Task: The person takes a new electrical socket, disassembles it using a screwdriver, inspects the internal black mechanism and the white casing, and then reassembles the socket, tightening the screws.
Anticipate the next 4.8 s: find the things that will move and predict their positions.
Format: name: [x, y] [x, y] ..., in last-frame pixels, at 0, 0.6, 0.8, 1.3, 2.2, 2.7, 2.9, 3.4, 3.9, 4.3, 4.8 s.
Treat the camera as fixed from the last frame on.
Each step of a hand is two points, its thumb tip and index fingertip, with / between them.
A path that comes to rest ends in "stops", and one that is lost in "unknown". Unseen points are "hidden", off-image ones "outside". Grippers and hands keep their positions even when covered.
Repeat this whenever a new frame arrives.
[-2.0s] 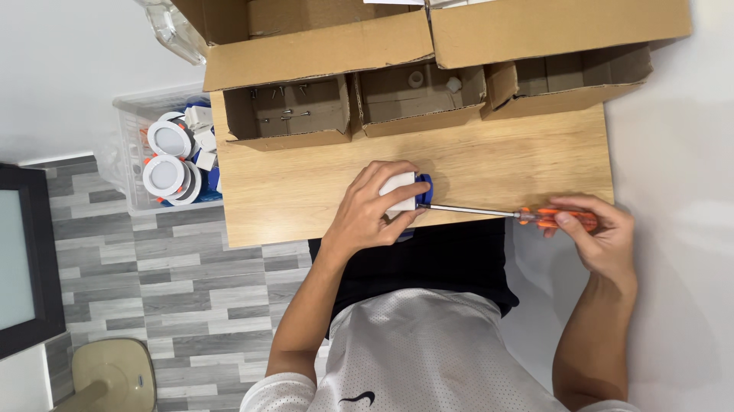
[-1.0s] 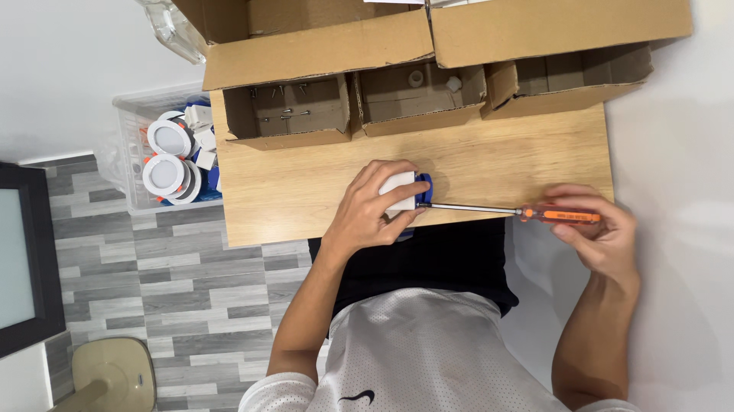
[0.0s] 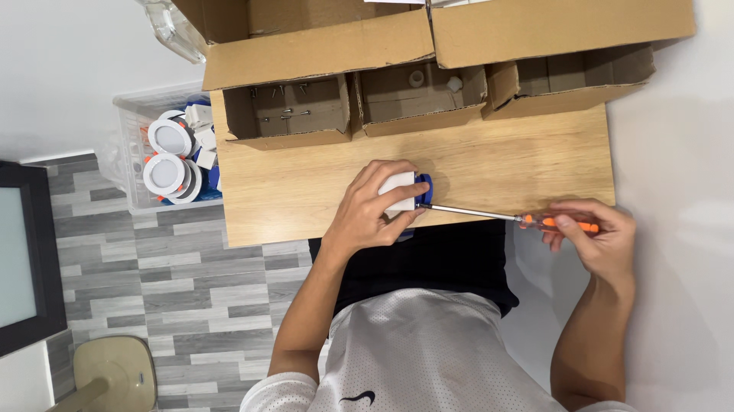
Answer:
orange-handled screwdriver: [518, 219] [518, 215] [518, 216] [517, 214] [521, 213] [531, 212] [533, 212] [545, 193] [541, 192] [544, 203] [524, 204]
small metal screw: [421, 206] [421, 206] [421, 206] [421, 206] [421, 206] [429, 204] [433, 208] [307, 107] hidden hidden hidden
left hand: [425, 206]/[425, 188] [419, 205]/[425, 188] [416, 205]/[424, 188] [416, 205]/[424, 188] [416, 203]/[423, 189] [439, 212]/[429, 201] [430, 206]/[429, 208] [309, 99]/[299, 105] [430, 216]/[410, 172] [433, 213]/[414, 186] [430, 208]/[421, 191]
right hand: [558, 216]/[554, 208] [566, 208]/[549, 204] [554, 217]/[556, 209] [562, 204]/[550, 207] [554, 229]/[565, 219] [568, 232]/[580, 227] [567, 231]/[581, 227] [584, 219]/[598, 211] [597, 211]/[607, 200] [608, 207]/[612, 201] [581, 205]/[585, 202]

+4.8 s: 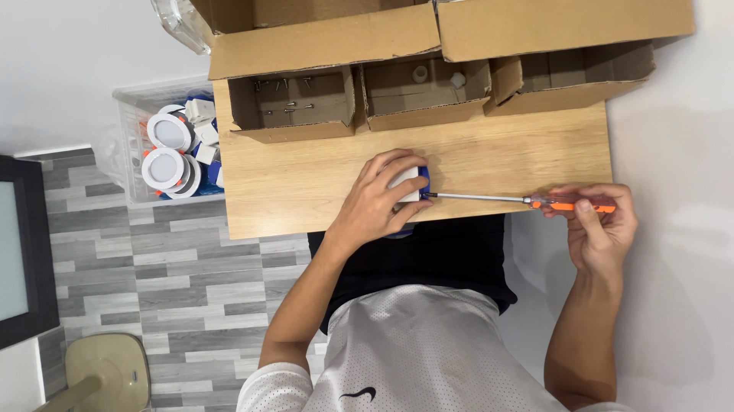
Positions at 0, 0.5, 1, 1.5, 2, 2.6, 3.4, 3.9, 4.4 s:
right hand: [581, 201]/[585, 198] [572, 192]/[565, 207] [553, 220]/[564, 206] [559, 211]/[552, 204] [570, 204]/[546, 201] [552, 223]/[565, 213] [559, 214]/[557, 192] [551, 216]/[565, 207] [556, 210]/[554, 202]

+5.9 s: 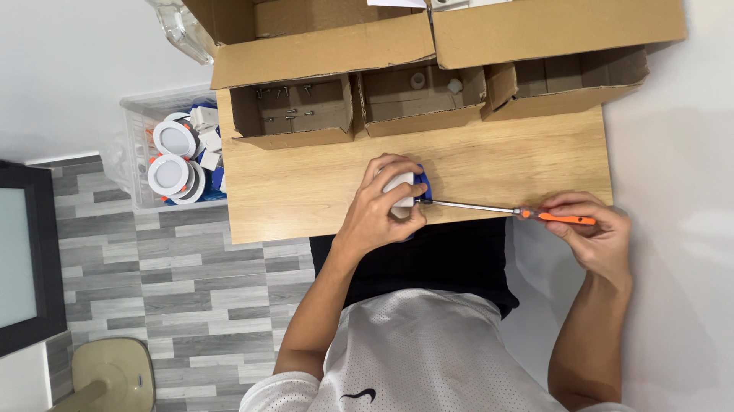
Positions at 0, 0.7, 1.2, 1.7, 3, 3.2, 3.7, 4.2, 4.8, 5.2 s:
orange-handled screwdriver: [515, 211] [528, 216] [530, 193] [509, 171] [502, 169] [505, 172] [505, 172] [505, 172] [495, 170] [508, 184]
blue lidded socket with black mechanism: [422, 185] [425, 181] [430, 186] [430, 186] [407, 192] [406, 193] [407, 199] [413, 224] [353, 216] [368, 233]
white square socket casing: [400, 189] [406, 187] [406, 186] [406, 186] [419, 195] [419, 194] [422, 199] [424, 201] [408, 188] [408, 188]
small metal screw: [417, 200] [429, 202] [319, 117] hidden hidden hidden hidden hidden hidden hidden
left hand: [416, 202]/[422, 192] [430, 202]/[425, 205] [318, 118]/[314, 122] [415, 189]/[405, 162] [419, 212]/[422, 180] [419, 217]/[421, 184] [421, 222]/[423, 188] [398, 240]/[401, 203] [325, 192]/[365, 189] [339, 220]/[378, 204]
right hand: [546, 224]/[555, 217] [566, 232]/[573, 228] [559, 213]/[570, 206] [541, 184]/[541, 175] [509, 184]/[522, 175] [466, 198]/[473, 187] [419, 220]/[424, 183] [424, 234]/[431, 198] [469, 174]/[469, 158] [486, 180]/[486, 173]

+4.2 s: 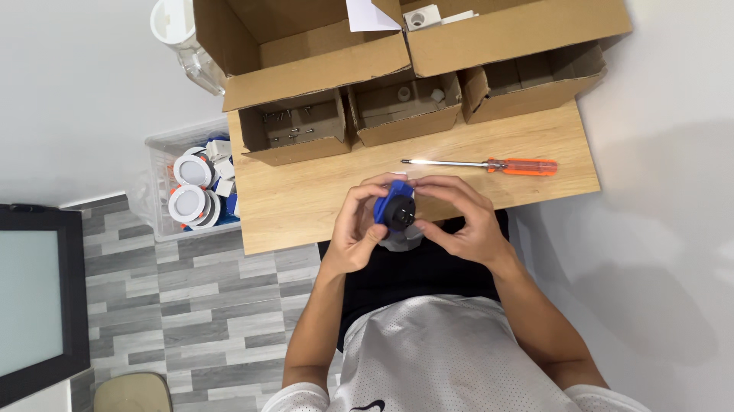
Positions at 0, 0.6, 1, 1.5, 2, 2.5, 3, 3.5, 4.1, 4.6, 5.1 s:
orange-handled screwdriver: [483, 165] [478, 166] [491, 179] [450, 266] [444, 271] [434, 266] [436, 246] [458, 205] [401, 239] [301, 253] [319, 265]
blue lidded socket with black mechanism: [396, 207] [347, 213] [360, 224] [381, 222] [401, 222] [400, 227] [397, 208] [425, 176] [372, 198] [293, 214] [308, 215]
white square socket casing: [411, 193] [395, 191] stops
left hand: [385, 224]/[387, 193] [321, 194]/[357, 188] [334, 215]/[368, 199] [342, 201]/[389, 184] [365, 205]/[405, 181] [371, 206]/[405, 187] [366, 190]/[400, 172] [396, 165]/[427, 144] [347, 182]/[381, 164] [270, 199]/[305, 178] [284, 203]/[315, 178]
right hand: [412, 221]/[414, 186] [455, 171]/[453, 156] [471, 175]/[470, 168] [457, 270]/[445, 244] [452, 270]/[436, 248] [445, 264]/[432, 244] [446, 253]/[434, 232] [466, 221]/[452, 204] [425, 243]/[406, 222] [366, 252]/[345, 239] [375, 256]/[355, 240]

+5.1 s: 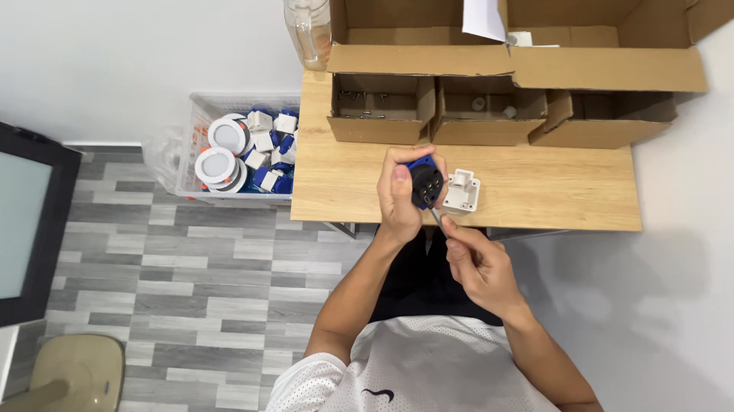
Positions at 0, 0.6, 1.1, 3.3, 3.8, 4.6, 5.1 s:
orange-handled screwdriver: [442, 225] [542, 211] [552, 185] [575, 147] stops
blue lidded socket with black mechanism: [423, 182] [360, 161] [362, 149] outside outside outside outside
left hand: [397, 167]/[431, 151] [317, 147]/[351, 126] [370, 190]/[346, 127] [485, 5]/outside [505, 6]/outside outside outside
right hand: [453, 243]/[439, 222] [538, 218]/[534, 202] [527, 181]/[519, 179] unknown

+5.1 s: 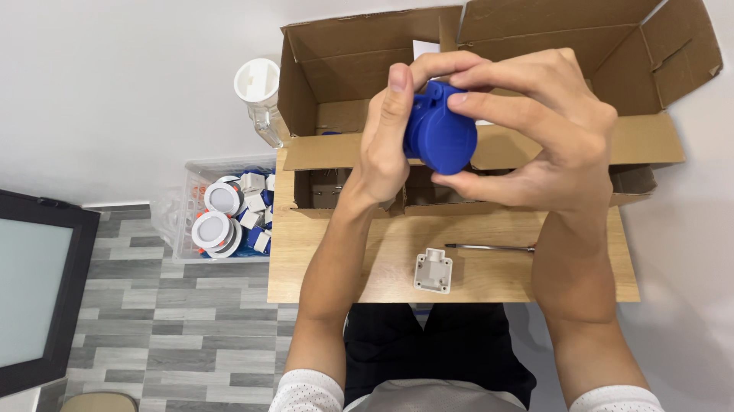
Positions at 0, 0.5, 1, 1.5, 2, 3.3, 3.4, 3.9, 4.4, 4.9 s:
blue lidded socket with black mechanism: [440, 128] [436, 128] [430, 129] [422, 148] [432, 121] [439, 109] [440, 109] [454, 119] [468, 104] [447, 125]
left hand: [398, 75]/[480, 67] [404, 74]/[494, 62] [394, 72]/[486, 39] [387, 114]/[459, 48] [436, 147]/[445, 59] [450, 147]/[429, 64] [456, 147]/[433, 63] [506, 156]/[442, 62] [490, 139]/[460, 62] [481, 174]/[433, 80]
right hand: [423, 158]/[456, 105] [516, 125]/[476, 97] [518, 109]/[474, 94] [408, 193]/[448, 116] [444, 174]/[477, 93] [480, 147]/[501, 69] [478, 143]/[501, 60] [498, 125]/[473, 79] [513, 83]/[478, 62] [492, 90]/[455, 83]

